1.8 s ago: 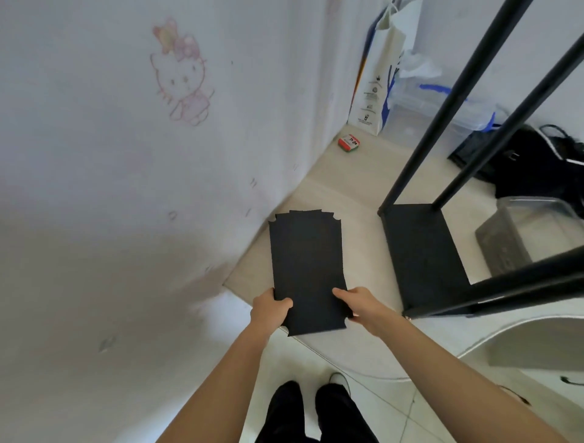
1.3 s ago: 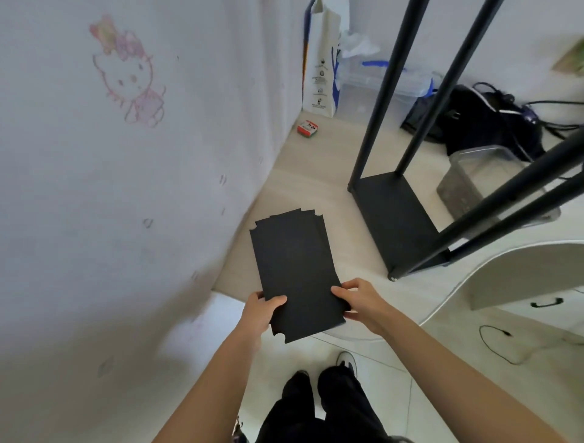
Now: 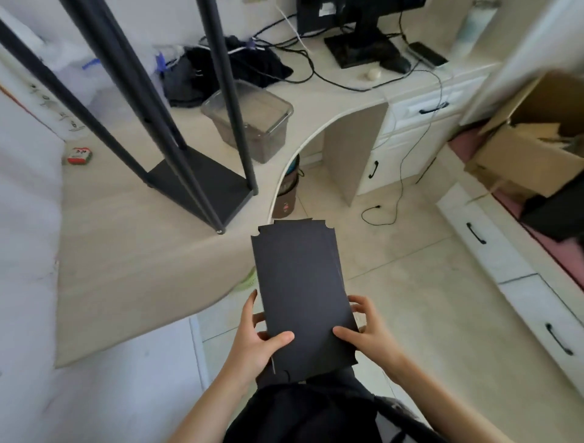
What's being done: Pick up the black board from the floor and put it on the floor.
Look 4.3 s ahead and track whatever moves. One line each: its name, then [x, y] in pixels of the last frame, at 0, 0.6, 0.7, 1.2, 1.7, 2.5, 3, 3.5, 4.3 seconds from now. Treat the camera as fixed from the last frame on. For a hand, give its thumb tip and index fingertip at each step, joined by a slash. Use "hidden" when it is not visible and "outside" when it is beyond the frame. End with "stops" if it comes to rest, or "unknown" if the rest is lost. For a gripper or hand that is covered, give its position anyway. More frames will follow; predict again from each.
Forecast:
stack of black boards: [302, 300] [440, 273] [452, 266] [508, 236] [538, 260] [462, 295] [436, 290] [420, 292] [424, 281]
left hand: [292, 333]/[259, 289] [419, 291]/[402, 245] [431, 283]/[415, 238] [487, 247]/[473, 214] [523, 270]/[500, 238] [452, 301]/[439, 281] [424, 300]/[416, 279] [412, 302]/[403, 283] [415, 295]/[411, 295]
right hand: [336, 330]/[343, 301] [458, 312]/[472, 294] [470, 303]/[482, 287] [523, 271]/[538, 261] [560, 289]/[563, 281] [475, 315]/[477, 308] [446, 310]/[451, 302] [431, 314]/[435, 304] [449, 305]/[448, 306]

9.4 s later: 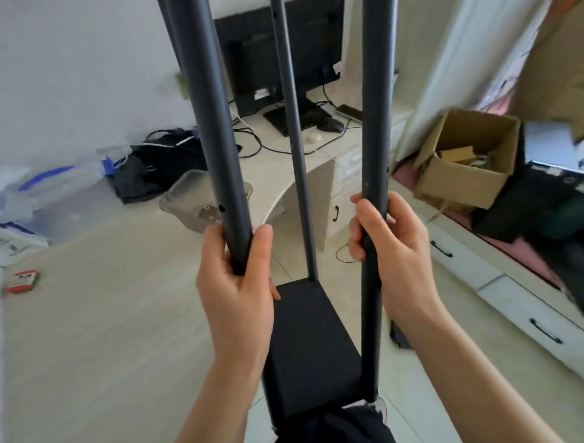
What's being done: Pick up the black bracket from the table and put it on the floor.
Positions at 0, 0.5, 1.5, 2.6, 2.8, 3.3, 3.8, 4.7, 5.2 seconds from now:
black four-post bracket: [315, 347] [486, 356] outside outside outside outside [583, 347] outside outside
left hand: [261, 228]/[255, 243] [529, 225]/[515, 243] outside outside outside outside [567, 349]/[565, 345] [565, 381]/[558, 369] [559, 377]/[554, 365]
right hand: [361, 202]/[355, 210] outside outside outside outside outside outside outside outside

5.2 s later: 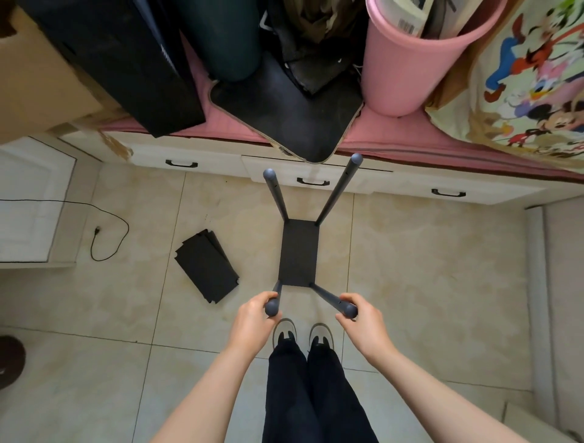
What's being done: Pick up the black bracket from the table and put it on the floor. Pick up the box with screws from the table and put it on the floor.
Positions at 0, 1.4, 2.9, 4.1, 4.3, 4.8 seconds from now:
black four-post bracket: [299, 253] [306, 222] stops
left hand: [278, 312]/[275, 294] outside unknown
right hand: [339, 315]/[339, 297] outside outside outside outside outside

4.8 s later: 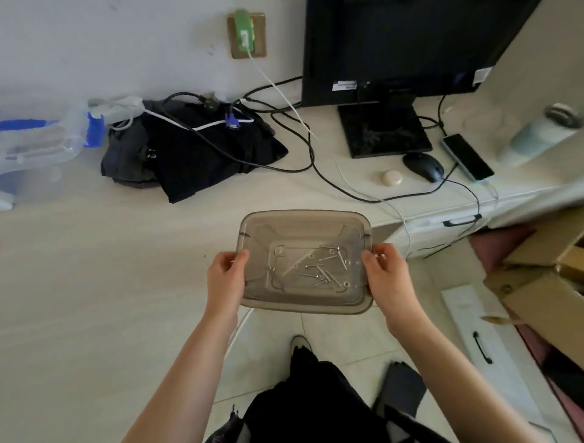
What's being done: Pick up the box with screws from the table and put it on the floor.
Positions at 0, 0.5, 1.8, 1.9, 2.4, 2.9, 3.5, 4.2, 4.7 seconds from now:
translucent plastic box with screws: [306, 262] [387, 369] outside outside outside outside outside outside outside
left hand: [243, 249]/[245, 256] [330, 315]/[326, 323] outside outside outside outside outside outside outside
right hand: [366, 252]/[361, 253] [466, 405]/[464, 403] outside outside unknown

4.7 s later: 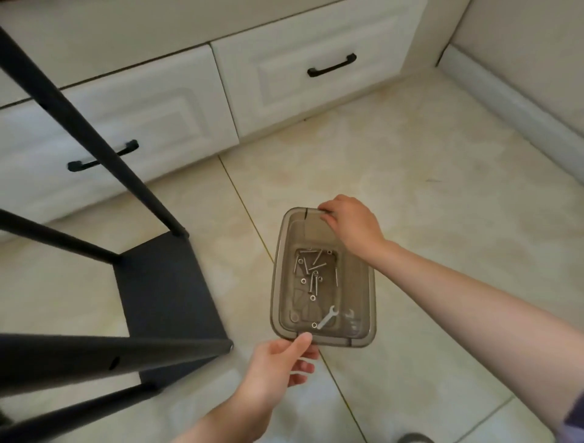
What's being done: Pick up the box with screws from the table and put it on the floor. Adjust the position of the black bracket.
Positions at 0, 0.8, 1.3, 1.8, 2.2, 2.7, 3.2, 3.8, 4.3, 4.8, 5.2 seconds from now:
black four-post bracket: [169, 303] [169, 303] [169, 303] [169, 303] [169, 303] [169, 303] [169, 303] [171, 299] [172, 302] [170, 306] [187, 305]
translucent plastic box with screws: [322, 277] [322, 279] [315, 276] [315, 256] [315, 242] [315, 262] stops
left hand: [306, 336]/[316, 354] [289, 314]/[293, 306] [281, 322]/[289, 316] [282, 304]/[287, 293] [281, 289]/[279, 276] [219, 387]/[231, 372] outside unknown
right hand: [322, 211]/[319, 209] [351, 263]/[362, 255] [349, 301]/[354, 282] [358, 283]/[351, 264] [354, 271]/[354, 250] [354, 304]/[354, 274] outside/[160, 367] outside outside unknown

